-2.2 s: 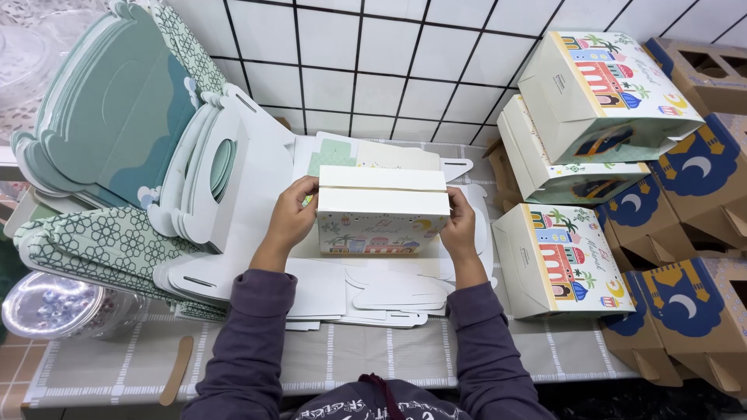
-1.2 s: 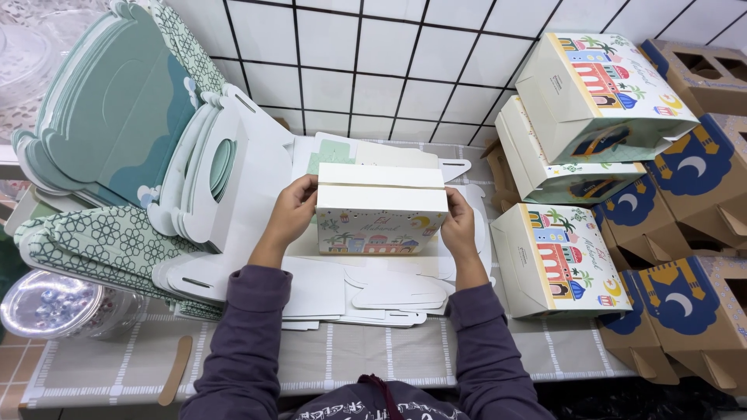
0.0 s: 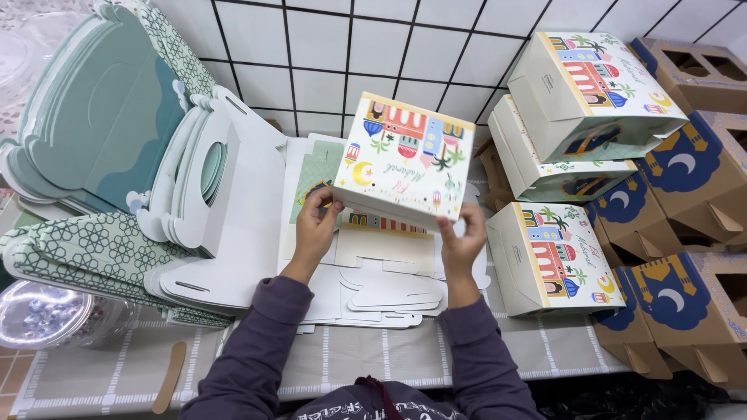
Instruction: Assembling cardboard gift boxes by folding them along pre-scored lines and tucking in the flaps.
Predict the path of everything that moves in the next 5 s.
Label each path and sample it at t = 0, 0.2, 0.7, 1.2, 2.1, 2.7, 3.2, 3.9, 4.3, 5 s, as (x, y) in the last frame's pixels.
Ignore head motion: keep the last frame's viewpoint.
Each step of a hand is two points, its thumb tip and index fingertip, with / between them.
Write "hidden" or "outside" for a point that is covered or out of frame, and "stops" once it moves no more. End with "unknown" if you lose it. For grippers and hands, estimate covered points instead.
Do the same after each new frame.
cream Eid Mubarak gift box: (404, 161) (418, 177) (501, 225) (490, 242) (579, 246) (600, 238) stops
left hand: (337, 203)/(339, 192) (339, 200)/(340, 191) (410, 213)/(413, 207) (412, 202)/(420, 196) (387, 192)/(386, 173) (334, 186)/(331, 183) (323, 187)/(320, 184) (318, 180)/(325, 177) (318, 179)/(334, 175) (340, 188)/(334, 194)
right hand: (439, 215)/(452, 219) (421, 253)/(463, 235) (433, 405)/(436, 384) (393, 280)/(392, 271) (487, 223)/(488, 211) (470, 212)/(480, 193) (473, 199)/(490, 186) (410, 107)/(402, 115) (390, 149)/(386, 164) (385, 149)/(391, 165)

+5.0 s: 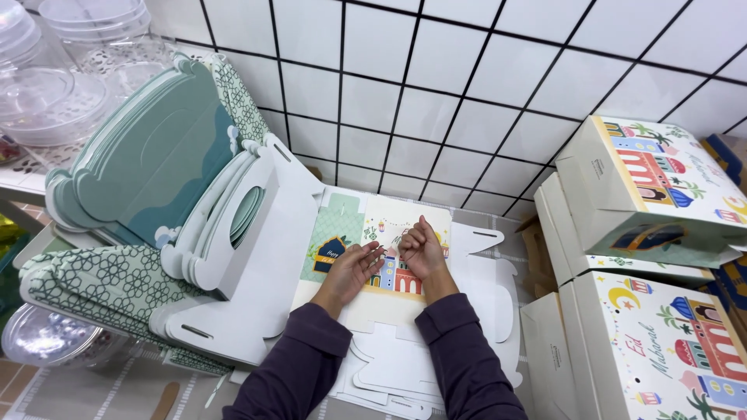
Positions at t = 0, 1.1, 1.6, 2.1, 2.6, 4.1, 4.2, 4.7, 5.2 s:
left hand: (368, 249)/(360, 254) (361, 260)/(358, 252) (351, 244)/(338, 229) (350, 232)/(341, 216) (355, 230)/(338, 218) (359, 233)/(342, 215) (359, 233)/(341, 217) (358, 241)/(336, 223) (359, 278)/(339, 253)
right hand: (420, 216)/(424, 233) (418, 229)/(429, 236) (430, 220)/(424, 215) (431, 217)/(423, 213) (431, 217)/(423, 212) (422, 275)/(430, 260) (413, 288)/(432, 269) (388, 307)/(419, 277) (392, 304)/(425, 273)

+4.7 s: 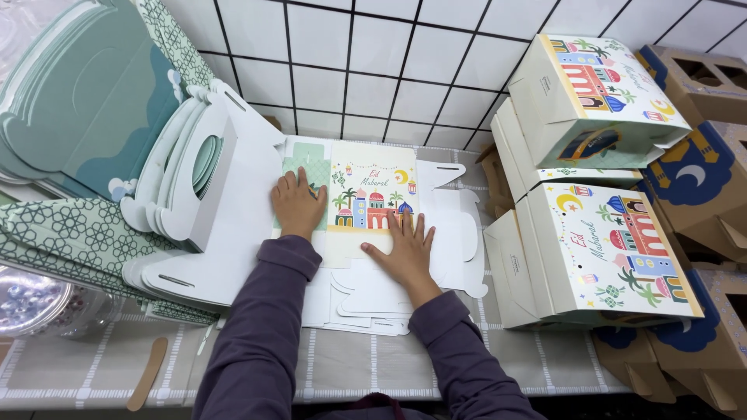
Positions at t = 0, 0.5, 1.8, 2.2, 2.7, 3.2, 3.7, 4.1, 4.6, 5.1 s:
cream Eid Mubarak gift box: (345, 203) (346, 200) (358, 195) (364, 184) (363, 179) (366, 180) (363, 179) (359, 179) (341, 183) (327, 189)
left hand: (325, 187)/(301, 172) (330, 222)/(307, 200) (301, 211)/(277, 187) (304, 212)/(293, 187) (310, 217)/(292, 185) (343, 248)/(309, 187) (299, 232)/(280, 180) (301, 220)/(289, 182) (292, 208)/(278, 185) (281, 223)/(264, 205)
right hand: (362, 244)/(389, 213) (365, 240)/(394, 208) (420, 213)/(421, 200) (431, 243)/(415, 193) (379, 247)/(402, 199) (399, 228)/(410, 209) (398, 230)/(408, 216) (385, 240)/(396, 218) (382, 260)/(390, 210) (367, 256)/(368, 219)

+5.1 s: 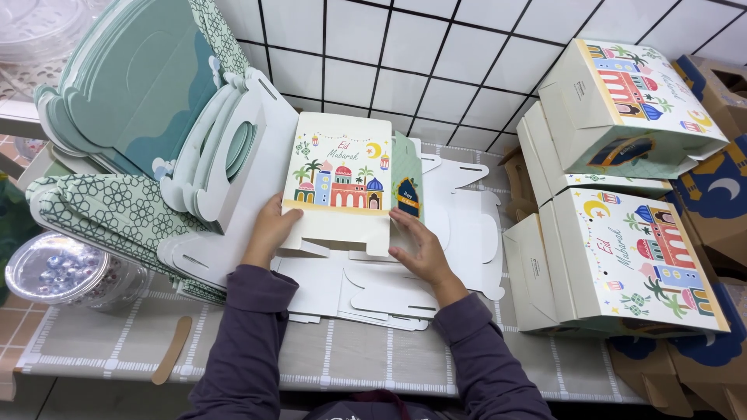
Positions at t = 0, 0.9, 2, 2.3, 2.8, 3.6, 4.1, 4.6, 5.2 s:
cream Eid Mubarak gift box: (350, 182) (378, 174) (384, 172) (386, 172) (388, 169) (389, 168) (394, 171) (388, 174) (386, 173)
left hand: (306, 213)/(289, 194) (359, 253)/(319, 175) (343, 229)/(325, 177) (345, 238)/(333, 178) (323, 228)/(342, 200) (345, 230)/(347, 190) (343, 221)/(336, 181) (354, 221)/(328, 184) (349, 222)/(328, 183)
right hand: (389, 250)/(391, 214) (395, 243)/(432, 195) (418, 232)/(440, 196) (425, 231)/(440, 200) (432, 228)/(425, 224) (411, 226)/(423, 204) (418, 224)/(432, 201) (418, 226)/(444, 198) (390, 243)/(434, 192)

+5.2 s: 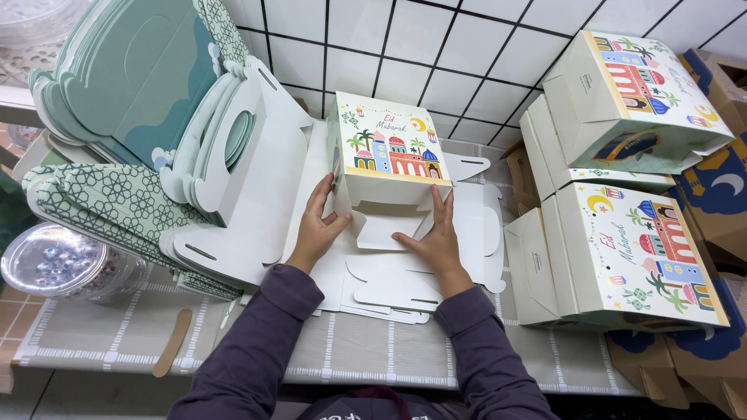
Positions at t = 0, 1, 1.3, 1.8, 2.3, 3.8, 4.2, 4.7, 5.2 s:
cream Eid Mubarak gift box: (389, 166) (376, 172) (377, 172) (392, 176) (402, 184) (374, 189) (377, 182) (367, 181) (356, 178)
left hand: (350, 215)/(329, 175) (353, 213)/(313, 178) (361, 228)/(310, 168) (373, 240)/(331, 173) (377, 259)/(343, 180) (339, 211)/(311, 183) (367, 222)/(307, 171) (357, 215)/(279, 173) (351, 209)/(263, 173)
right hand: (391, 237)/(437, 186) (427, 225)/(432, 194) (422, 222)/(434, 193) (408, 218)/(445, 190) (418, 212)/(461, 190) (396, 230)/(440, 190) (395, 230)/(441, 190) (390, 239)/(430, 193) (377, 250)/(401, 203)

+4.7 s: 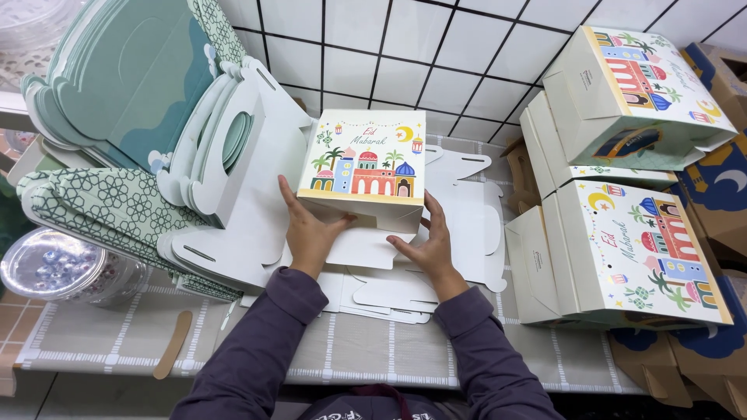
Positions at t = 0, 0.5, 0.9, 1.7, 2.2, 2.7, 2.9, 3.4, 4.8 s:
cream Eid Mubarak gift box: (365, 181) (354, 179) (375, 175) (385, 166) (388, 163) (384, 163) (385, 162) (403, 162) (404, 162)
left hand: (356, 216)/(277, 175) (350, 209)/(261, 174) (365, 227)/(299, 174) (355, 215)/(318, 172) (356, 216)/(353, 206) (354, 215)/(322, 178) (353, 216)/(324, 181) (386, 199)/(345, 170) (385, 205)/(346, 173)
right hand: (389, 239)/(428, 192) (376, 250)/(400, 203) (387, 232)/(436, 190) (410, 232)/(428, 203) (407, 220)/(409, 209) (405, 216)/(440, 210) (400, 216)/(460, 189) (407, 211)/(449, 189) (408, 211)/(446, 191)

